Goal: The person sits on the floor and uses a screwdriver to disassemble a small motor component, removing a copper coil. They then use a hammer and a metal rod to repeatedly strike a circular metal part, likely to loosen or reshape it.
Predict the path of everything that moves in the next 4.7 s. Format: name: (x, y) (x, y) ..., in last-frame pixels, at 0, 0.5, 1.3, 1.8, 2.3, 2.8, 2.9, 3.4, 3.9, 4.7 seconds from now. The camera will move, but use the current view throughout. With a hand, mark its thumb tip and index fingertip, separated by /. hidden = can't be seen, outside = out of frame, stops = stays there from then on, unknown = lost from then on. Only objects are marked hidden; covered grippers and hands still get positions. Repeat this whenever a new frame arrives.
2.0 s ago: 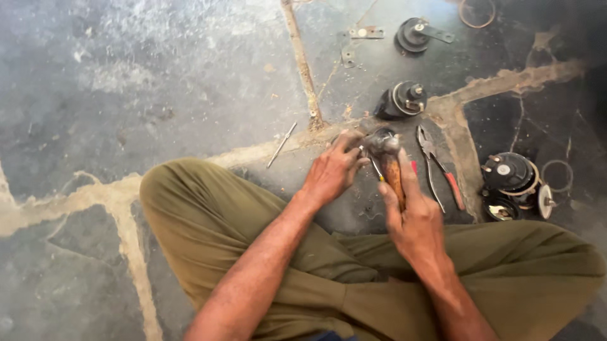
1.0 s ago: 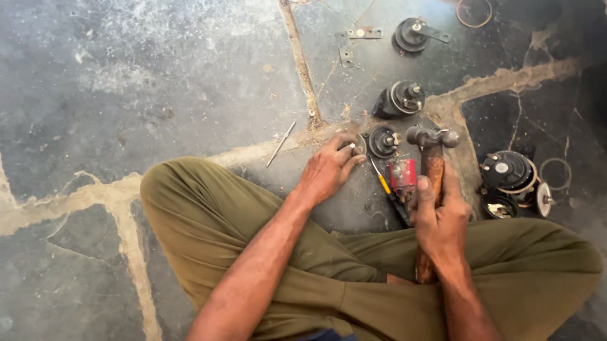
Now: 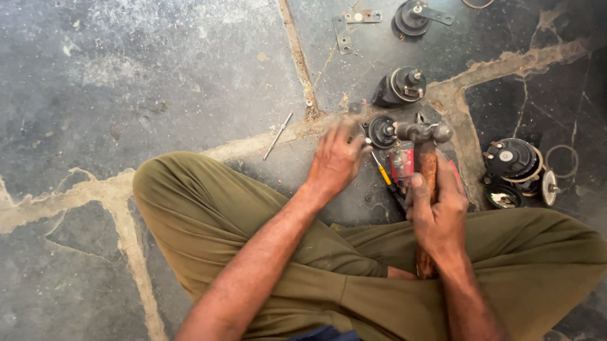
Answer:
ball-peen hammer with wooden handle: (425, 167) (431, 170) (438, 173) (432, 175) (428, 177) (440, 204) (432, 194) (390, 177) (430, 182) (434, 176)
right hand: (417, 176)/(429, 150) (424, 182)/(441, 154) (428, 182)/(441, 152) (422, 186)/(442, 153) (419, 189)/(436, 161) (421, 206)/(441, 182) (404, 202)/(426, 173) (392, 196)/(413, 165) (407, 194)/(434, 161) (402, 183)/(424, 146)

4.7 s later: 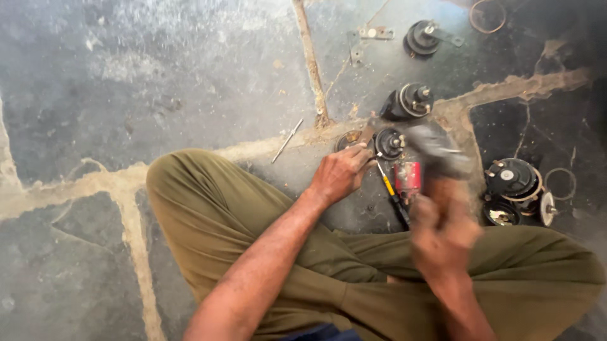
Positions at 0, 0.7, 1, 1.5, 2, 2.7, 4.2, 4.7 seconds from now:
ball-peen hammer with wooden handle: (439, 182) (415, 177) (436, 173) (429, 172) (432, 194) (438, 200) (390, 147) (391, 124)
circular metal part with flat bracket: (356, 143) (355, 143) (356, 141) (354, 140) (355, 141) (354, 141) (367, 150) (367, 145)
left hand: (371, 164)/(367, 154) (372, 165)/(368, 158) (370, 157)/(363, 150) (372, 162)/(367, 153) (373, 163)/(367, 156) (371, 162)/(367, 155) (376, 161)/(374, 145) (374, 157)/(374, 136)
right hand: (408, 188)/(430, 153) (410, 187)/(414, 169) (430, 178)/(423, 174) (424, 180)/(419, 171) (408, 195)/(425, 171) (409, 198)/(426, 173) (381, 163)/(402, 141) (383, 140)/(395, 123)

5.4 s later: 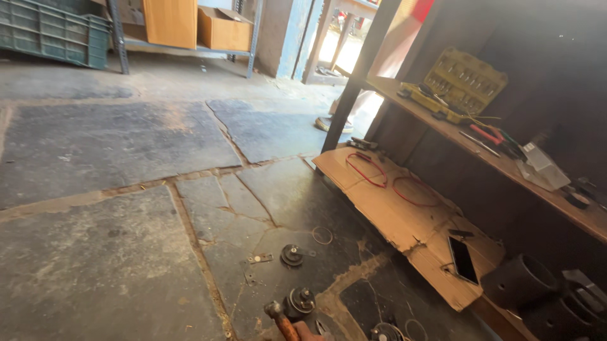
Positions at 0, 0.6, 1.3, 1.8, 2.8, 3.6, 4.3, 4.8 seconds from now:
ball-peen hammer with wooden handle: (284, 325) (285, 322) hidden hidden outside (302, 338) (316, 338) (333, 320)
left hand: outside/(272, 334) (275, 336)/(265, 316) (226, 334)/(208, 317) (206, 336)/(183, 319) outside/(266, 339) outside outside outside
right hand: (288, 330)/(289, 319) (285, 316)/(287, 301) (223, 320)/(226, 298) unknown

